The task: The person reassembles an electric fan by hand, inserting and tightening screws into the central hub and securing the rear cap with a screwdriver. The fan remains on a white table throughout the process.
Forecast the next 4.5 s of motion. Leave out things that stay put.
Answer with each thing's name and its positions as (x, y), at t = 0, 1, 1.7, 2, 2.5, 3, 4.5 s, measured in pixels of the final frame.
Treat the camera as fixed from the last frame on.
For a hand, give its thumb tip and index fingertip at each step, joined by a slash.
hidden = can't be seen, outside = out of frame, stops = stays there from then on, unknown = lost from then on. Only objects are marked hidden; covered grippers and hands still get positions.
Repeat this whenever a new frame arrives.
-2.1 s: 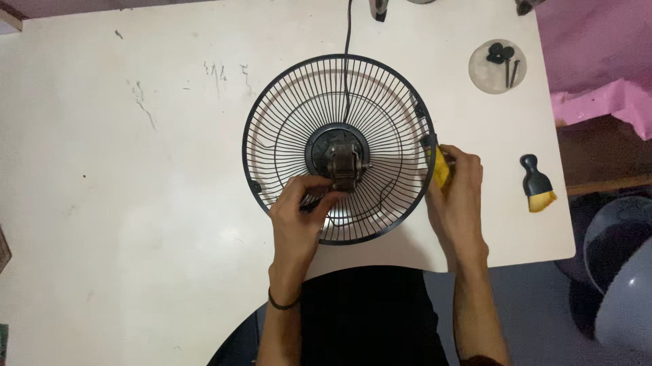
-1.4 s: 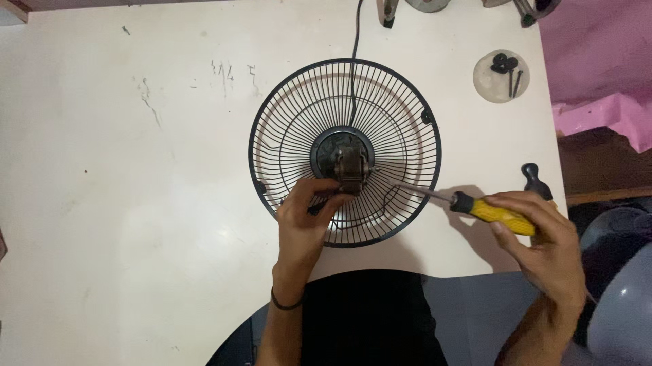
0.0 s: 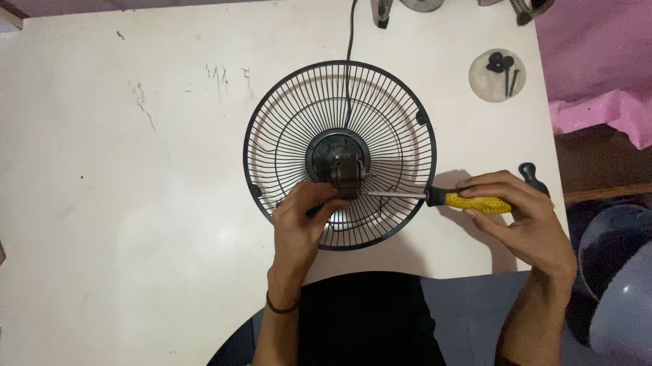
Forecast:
right hand: (468, 218)/(464, 194) (469, 198)/(469, 178) (478, 202)/(482, 180) (483, 205)/(499, 175) (477, 202)/(489, 181) (478, 198)/(487, 181) (474, 211)/(483, 187)

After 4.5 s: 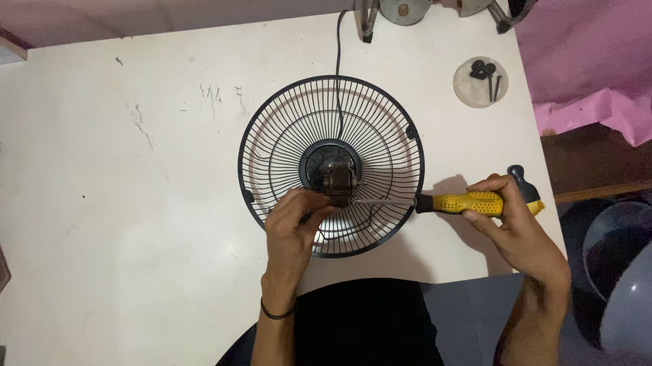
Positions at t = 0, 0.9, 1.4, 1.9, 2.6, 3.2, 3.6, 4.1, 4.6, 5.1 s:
yellow and black screwdriver: (429, 203) (508, 167) (445, 169) (438, 169) (443, 176) stops
metal fan motor: (340, 182) (339, 178) (343, 179) (341, 180) (340, 185) (340, 190) (348, 196) (362, 207) (372, 208) (366, 209)
left hand: (331, 206)/(325, 203) (335, 205)/(326, 197) (340, 209)/(328, 198) (337, 210)/(323, 197) (338, 215)/(319, 181) (338, 219)/(319, 178) (337, 217)/(317, 174) (314, 192)/(308, 172) (315, 192)/(311, 174) (317, 187)/(313, 170)
right hand: (465, 215)/(473, 190) (533, 193)/(548, 186) (462, 188)/(479, 180) (446, 193)/(470, 184) (430, 200)/(454, 172) (344, 224)/(355, 166) (345, 227)/(351, 171) (362, 233)/(369, 182) (366, 237)/(376, 179) (358, 236)/(372, 184)

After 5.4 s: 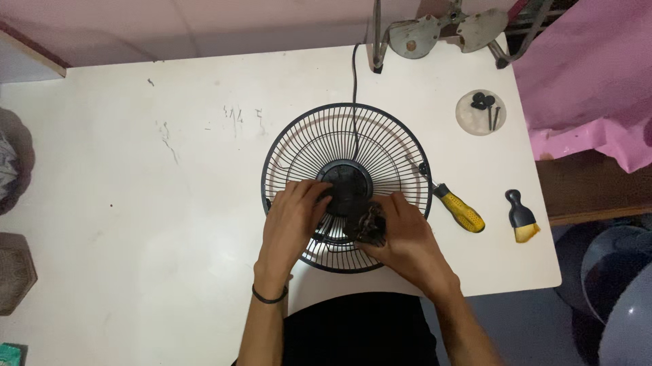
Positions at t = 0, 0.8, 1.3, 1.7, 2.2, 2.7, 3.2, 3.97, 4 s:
small black plastic clip: (478, 106) (478, 106) (478, 106) (478, 106) (478, 106) (480, 111) (482, 118) (450, 132) (448, 133)
left hand: (328, 200)/(327, 185) (348, 199)/(349, 182) (389, 196)/(394, 180) (438, 169)/(452, 153) (459, 105)/(469, 98) (467, 108)/(477, 98) (474, 109)/(480, 106) (464, 132)/(463, 121) (460, 133)/(459, 122)
right hand: (356, 249)/(373, 200) (361, 249)/(377, 199) (399, 229)/(401, 201) (482, 161)/(485, 150) (502, 108)/(507, 103) (490, 119)/(500, 106) (500, 120)/(506, 112) (462, 139)/(463, 129) (461, 140)/(461, 129)

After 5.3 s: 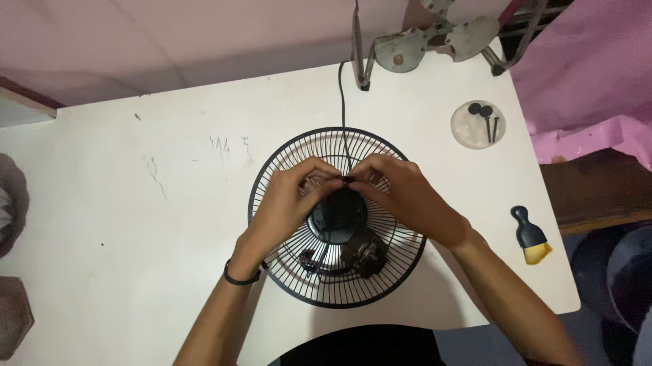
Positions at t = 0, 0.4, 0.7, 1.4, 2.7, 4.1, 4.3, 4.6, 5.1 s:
small black plastic clip: (346, 180) (336, 181) (333, 187) (335, 185) (332, 191) (335, 187) (334, 187) (335, 188) (331, 192)
left hand: (336, 188)/(337, 179) (324, 187)/(326, 178) (324, 196)/(321, 185) (332, 230)/(320, 204) (337, 233)/(329, 202) (338, 235)/(327, 203) (337, 235)/(327, 203) (338, 236)/(327, 206) (333, 231)/(325, 199)
right hand: (352, 189)/(354, 175) (342, 187)/(339, 174) (344, 192)/(342, 184) (341, 190)/(339, 180) (337, 197)/(339, 187) (340, 186)/(337, 181) (339, 189)/(336, 180) (339, 190)/(338, 183) (335, 198)/(336, 189)

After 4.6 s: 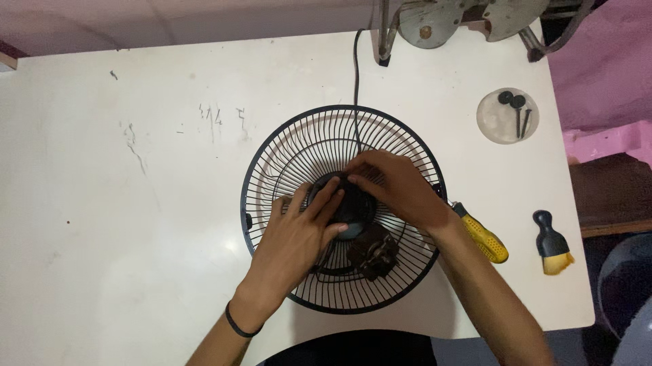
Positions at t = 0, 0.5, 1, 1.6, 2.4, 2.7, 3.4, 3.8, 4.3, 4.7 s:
yellow and black screwdriver: (463, 213) (463, 213) (463, 213) (463, 213) (463, 213) (466, 214) (484, 198) (537, 172) (437, 133) (371, 136)
left hand: (347, 230)/(335, 196) (342, 225)/(334, 190) (332, 183)/(344, 171) (333, 185)/(334, 175) stops
right hand: (351, 181)/(349, 172) (347, 189)/(348, 179) (345, 188)/(350, 178) (349, 189)/(350, 181) (465, 210)/(469, 194) (453, 238)/(475, 211) (478, 222)/(501, 198) (509, 167)/(574, 135) (437, 123)/(484, 55) (378, 139)/(380, 79)

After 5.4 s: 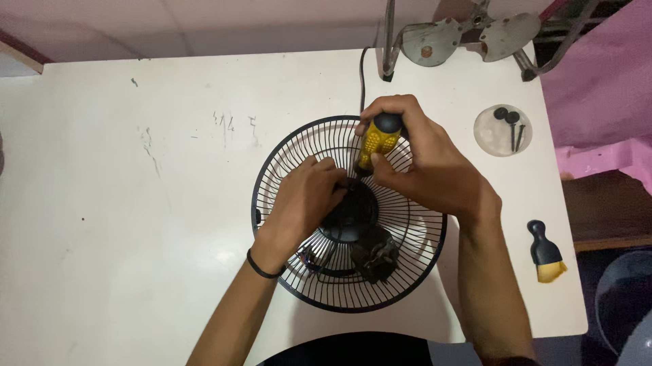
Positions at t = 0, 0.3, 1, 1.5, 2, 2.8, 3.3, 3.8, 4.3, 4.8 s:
yellow and black screwdriver: (373, 150) (376, 149) (378, 152) (379, 151) (385, 159) (393, 162) (383, 167) (379, 162) (382, 163) (387, 161)
right hand: (371, 162)/(370, 115) (372, 158)/(373, 112) (371, 160)/(371, 111) (369, 164)/(372, 117) (374, 175)/(395, 124) (377, 170)/(395, 135) (368, 182)/(373, 141) (363, 178)/(359, 133) (366, 179)/(357, 141) (369, 175)/(357, 136)

